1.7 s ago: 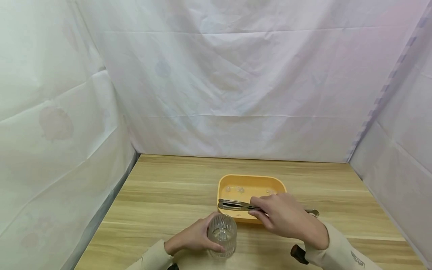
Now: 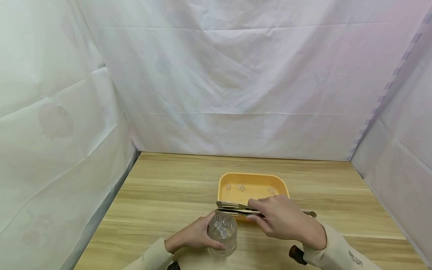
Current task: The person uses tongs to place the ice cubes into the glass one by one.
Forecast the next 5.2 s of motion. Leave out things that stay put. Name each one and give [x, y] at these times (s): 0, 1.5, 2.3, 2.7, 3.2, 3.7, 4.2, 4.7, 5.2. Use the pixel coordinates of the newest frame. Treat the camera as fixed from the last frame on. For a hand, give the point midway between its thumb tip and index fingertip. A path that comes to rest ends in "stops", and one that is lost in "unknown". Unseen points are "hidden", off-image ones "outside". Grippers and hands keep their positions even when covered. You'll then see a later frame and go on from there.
metal tongs: [248, 210] [250, 193] [250, 187] [248, 189] [246, 191] [243, 193] [244, 197] [249, 196] [252, 197]
clear ice cube: [228, 187] [228, 187] [228, 187] [228, 187] [228, 187] [224, 191] [225, 195] [229, 195] [232, 194]
right hand: [252, 219] [249, 200] [250, 190] [247, 193] [246, 197] [244, 199] [245, 202] [251, 203] [255, 204]

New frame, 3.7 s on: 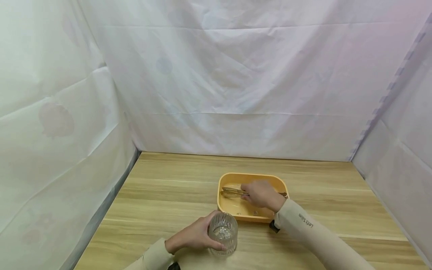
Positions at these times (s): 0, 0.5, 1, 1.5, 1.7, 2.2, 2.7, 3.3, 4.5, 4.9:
metal tongs: [244, 194] [244, 197] [249, 197] [252, 197] [254, 197] [256, 195] [258, 195] [258, 196] [253, 208] [252, 210]
clear ice cube: [225, 191] [225, 195] [229, 195] [232, 195] [233, 194] [235, 191] [235, 190] [233, 191] [224, 206] [223, 207]
right hand: [244, 199] [245, 202] [251, 204] [256, 205] [257, 204] [261, 203] [263, 203] [262, 205] [257, 217] [257, 219]

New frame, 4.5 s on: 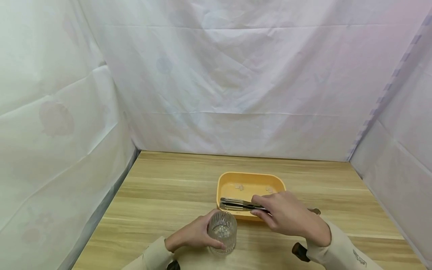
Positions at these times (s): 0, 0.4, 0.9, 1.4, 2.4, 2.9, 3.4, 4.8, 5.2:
metal tongs: [252, 206] [252, 208] [251, 209] [252, 209] [253, 199] [259, 191] [261, 187] [257, 193] [258, 193]
right hand: [256, 215] [256, 216] [255, 217] [255, 217] [254, 206] [258, 199] [260, 191] [259, 199] [259, 200]

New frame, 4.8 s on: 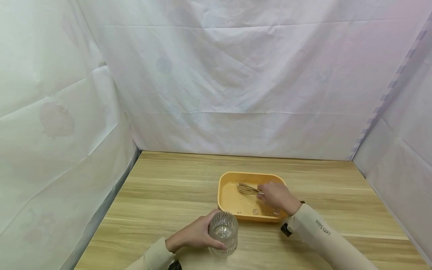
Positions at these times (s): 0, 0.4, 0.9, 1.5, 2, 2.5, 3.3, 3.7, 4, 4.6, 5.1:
metal tongs: [259, 193] [259, 193] [258, 194] [258, 194] [257, 196] [257, 197] [258, 199] [255, 212] [255, 221] [253, 227] [257, 208]
clear ice cube: [242, 187] [241, 188] [240, 189] [240, 189] [236, 190] [235, 191] [234, 192] [229, 205] [228, 214] hidden hidden
right hand: [260, 199] [260, 200] [259, 201] [260, 201] [260, 204] [260, 206] [260, 208] [257, 222] [256, 230] [254, 236] [255, 214]

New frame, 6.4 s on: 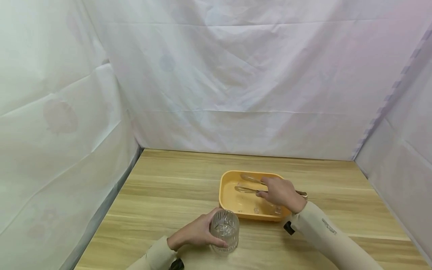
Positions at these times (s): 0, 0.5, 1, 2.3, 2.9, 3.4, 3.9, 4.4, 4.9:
metal tongs: [262, 187] [258, 189] [257, 190] [257, 193] [255, 195] [256, 194] [258, 193] [260, 193] [262, 193]
right hand: [259, 191] [256, 195] [257, 198] [259, 199] [258, 201] [259, 202] [261, 202] [264, 201] [267, 202]

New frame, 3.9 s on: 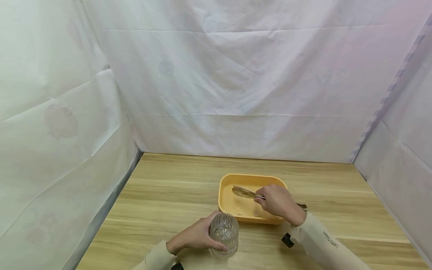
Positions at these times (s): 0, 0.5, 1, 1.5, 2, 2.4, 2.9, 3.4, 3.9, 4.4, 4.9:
metal tongs: [257, 196] [259, 195] [261, 195] [260, 201] [259, 207] [257, 211] [256, 214] [254, 216] [256, 215] [258, 214] [262, 211]
clear ice cube: [236, 190] [237, 189] [237, 188] [234, 194] [231, 202] [229, 207] [227, 210] hidden hidden hidden hidden
right hand: [260, 204] [263, 203] [266, 204] [265, 210] [261, 217] [261, 221] [262, 222] [259, 227] [254, 224] [263, 225] [261, 218]

